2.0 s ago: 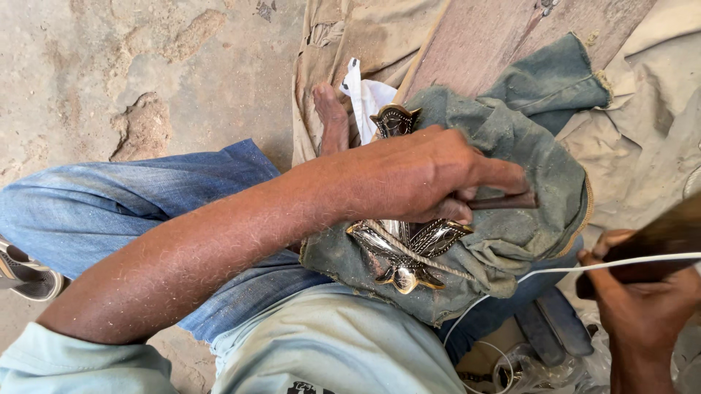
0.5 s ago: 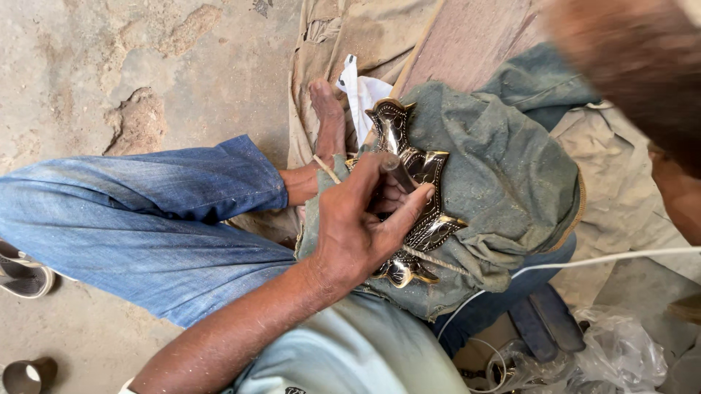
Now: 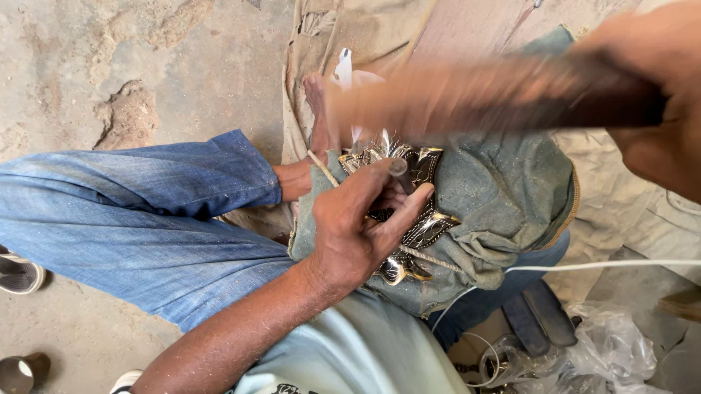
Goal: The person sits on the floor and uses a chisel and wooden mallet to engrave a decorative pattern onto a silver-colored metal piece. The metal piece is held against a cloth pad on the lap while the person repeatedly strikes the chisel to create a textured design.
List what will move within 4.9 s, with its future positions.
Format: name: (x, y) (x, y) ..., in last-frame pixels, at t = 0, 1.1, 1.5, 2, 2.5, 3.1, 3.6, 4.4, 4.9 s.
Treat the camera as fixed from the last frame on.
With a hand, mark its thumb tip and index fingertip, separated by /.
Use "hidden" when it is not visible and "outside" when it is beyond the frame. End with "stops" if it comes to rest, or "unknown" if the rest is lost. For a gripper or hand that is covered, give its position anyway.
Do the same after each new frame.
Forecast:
dark metal chisel: (405, 182) (483, 183) (494, 199) (494, 212) (486, 174) (469, 158) (475, 164) (496, 216) (501, 192)
flat wooden mallet: (498, 96) (657, 196) (638, 206) (610, 224) (641, 160) (580, 160) (618, 143) (623, 246) (637, 251)
left hand: (426, 192)/(403, 166) (465, 210)/(489, 168) (478, 216)/(527, 183) (472, 221)/(533, 200) (470, 189)/(502, 157) (458, 185)/(460, 151) (467, 190)/(472, 155) (465, 230)/(532, 213) (474, 212)/(532, 176)
right hand: (578, 104)/(562, 77) (595, 230)/(596, 212) (566, 247)/(586, 242) (562, 245)/(577, 253) (578, 217)/(595, 210) (634, 212)/(626, 193) (610, 204)/(613, 209) (553, 259)/(569, 261) (568, 250)/(586, 241)

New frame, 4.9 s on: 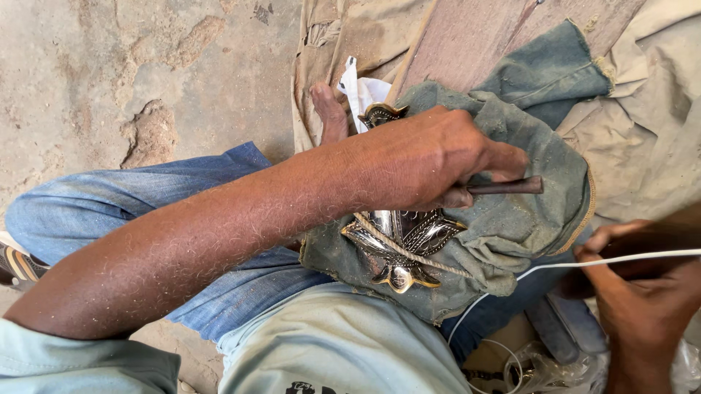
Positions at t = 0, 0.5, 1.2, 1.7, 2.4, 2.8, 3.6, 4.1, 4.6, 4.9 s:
dark metal chisel: (495, 188) (494, 178) (504, 177) (492, 195) (493, 166) (497, 177) (421, 120) (412, 115) (457, 110) (480, 119)
flat wooden mallet: (652, 246) (650, 243) (645, 239) (607, 228) (661, 234) (662, 225) (691, 189) outside (663, 43) (605, 113)
left hand: (469, 210)/(526, 171) (468, 203)/(503, 158) (476, 202)/(537, 163) (465, 212)/(536, 184) (471, 190)/(502, 146) (480, 199)/(530, 161) (439, 150)/(403, 135) (432, 136)/(402, 124) (455, 145)/(444, 111) (467, 149)/(475, 107)
right hand: (577, 247)/(596, 237) (592, 242)/(617, 228) (563, 252)/(583, 248) (559, 250)/(576, 253) (598, 231)/(626, 219) (577, 240)/(597, 228) (634, 191)/(665, 172) (673, 57)/(689, 31) (656, 104)/(663, 99) (652, 151)/(655, 143)

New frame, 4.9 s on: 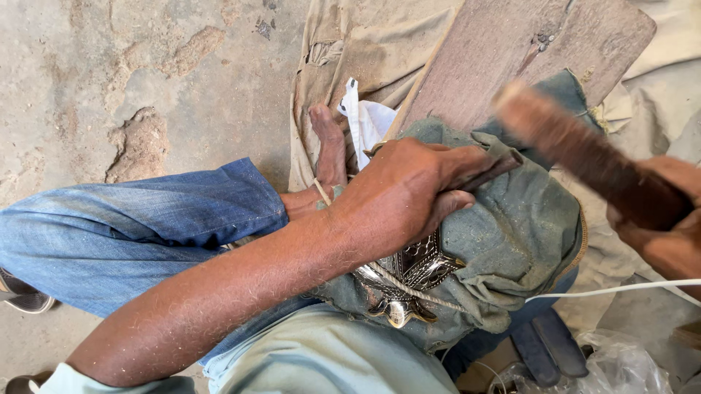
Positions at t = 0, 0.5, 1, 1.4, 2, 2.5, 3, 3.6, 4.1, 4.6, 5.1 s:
dark metal chisel: (486, 175) (465, 170) (507, 203) (502, 211) (468, 164) (435, 155) (422, 170) (401, 164) (410, 160) (446, 171) (506, 216)
flat wooden mallet: (592, 155) (620, 118) (621, 234) (640, 239) (587, 148) (557, 112) (549, 115) (552, 70) (654, 16) (663, 54) (657, 260)
left hand: (472, 202)/(482, 163) (469, 199)/(470, 161) (478, 231)/(532, 184) (480, 232)/(536, 193) (462, 196)/(469, 147) (443, 188)/(421, 163) (438, 192)/(423, 156) (421, 188)/(399, 175) (428, 188)/(404, 176) (455, 204)/(444, 170) (481, 240)/(530, 203)
right hand: (634, 196)/(636, 188) (628, 202)/(631, 194) (572, 283)/(588, 263) (593, 281)/(612, 265) (639, 199)/(636, 185) (610, 113)/(623, 121) (604, 109)/(605, 106) (641, 120)/(650, 120) (604, 203)/(615, 205) (596, 228)/(612, 231) (576, 305)/(595, 289)

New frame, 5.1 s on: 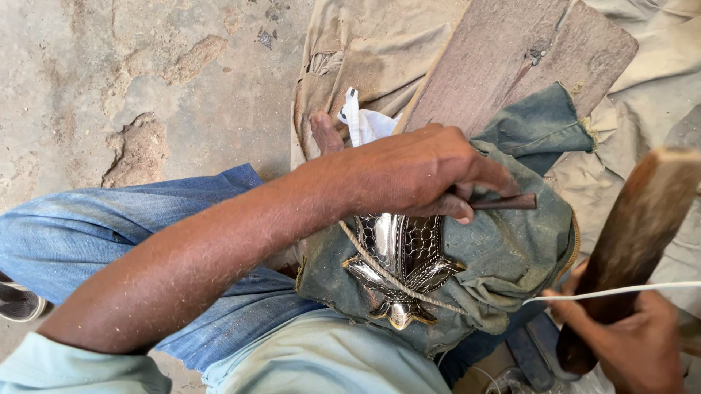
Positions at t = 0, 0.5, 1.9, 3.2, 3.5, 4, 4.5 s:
dark metal chisel: (491, 204) (488, 214) (466, 155) (476, 193) (489, 227) (486, 234) (481, 203)
flat wooden mallet: (630, 250) (565, 275) (574, 173) (640, 258) (589, 277) (567, 287) (637, 267)
left hand: (468, 227)/(512, 191) (458, 230)/(511, 210) (457, 178)/(471, 131) (467, 217)/(498, 175) (460, 241)/(525, 221) (466, 242)/(519, 234) (457, 226)/(514, 198)
right hand: (558, 295)/(576, 279) (535, 320)/(561, 305) (586, 227)/(589, 205) (600, 250)/(614, 250) (527, 312)/(544, 302) (528, 322)/(545, 310) (574, 276)/(588, 276)

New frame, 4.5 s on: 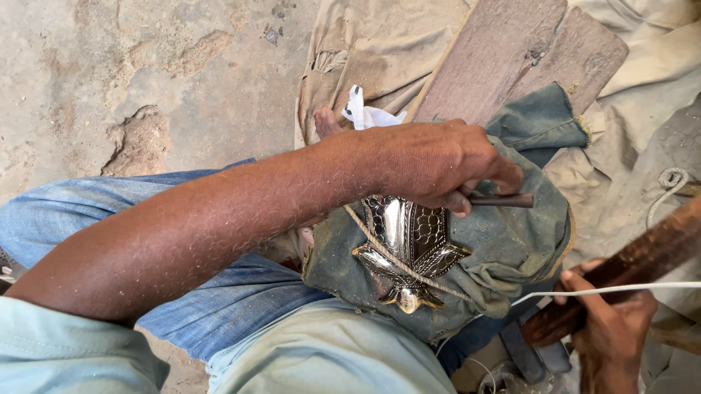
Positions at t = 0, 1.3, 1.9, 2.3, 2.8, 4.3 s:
dark metal chisel: (487, 200) (479, 176) (461, 150) (431, 142) (405, 151) (484, 203)
flat wooden mallet: (630, 266) (567, 192) (680, 132) (563, 81) (538, 85) (644, 220)
left hand: (464, 223)/(519, 195) (466, 193)/(499, 162) (457, 182)/(464, 133) (437, 172)/(429, 135) (423, 166)/(402, 154) (462, 216)/(511, 198)
right hand: (570, 276)/(583, 275) (571, 238)/(591, 225) (608, 191)/(629, 187) (588, 131)/(610, 127) (590, 120)/(612, 124) (575, 256)/(591, 246)

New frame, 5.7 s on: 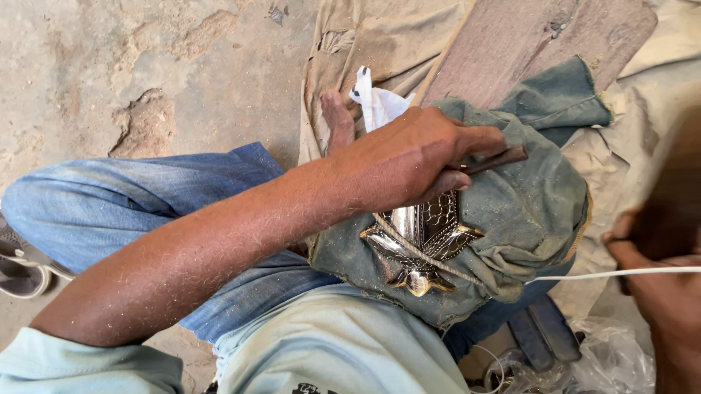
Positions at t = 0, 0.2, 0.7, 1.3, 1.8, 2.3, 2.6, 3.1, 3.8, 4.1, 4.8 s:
dark metal chisel: (485, 164) (487, 160) (476, 146) (493, 135) (486, 136) (450, 125) (429, 130) (428, 136) (496, 155) (505, 174) (504, 136)
flat wooden mallet: (670, 202) (685, 181) (652, 111) (695, 214) (687, 100) (577, 99) (564, 65) (673, 28) (682, 150) (669, 218) (673, 245)
left hand: (475, 189)/(513, 149) (471, 188)/(502, 138) (465, 180)/(478, 132) (483, 169)/(506, 110) (471, 170)/(493, 115) (448, 160)/(444, 121) (440, 154)/(419, 136) (442, 157)/(422, 131) (487, 184)/(523, 127) (483, 197)/(541, 155) (484, 173)/(505, 121)
right hand: (621, 244)/(632, 229) (626, 227)/(643, 211) (636, 201)/(643, 197) (641, 219)/(674, 195) (659, 202)/(656, 202) (630, 192)/(629, 188) (632, 181)/(632, 175) (634, 161)/(636, 153) (618, 219)/(628, 208) (592, 265)/(617, 248) (621, 234)/(640, 233)

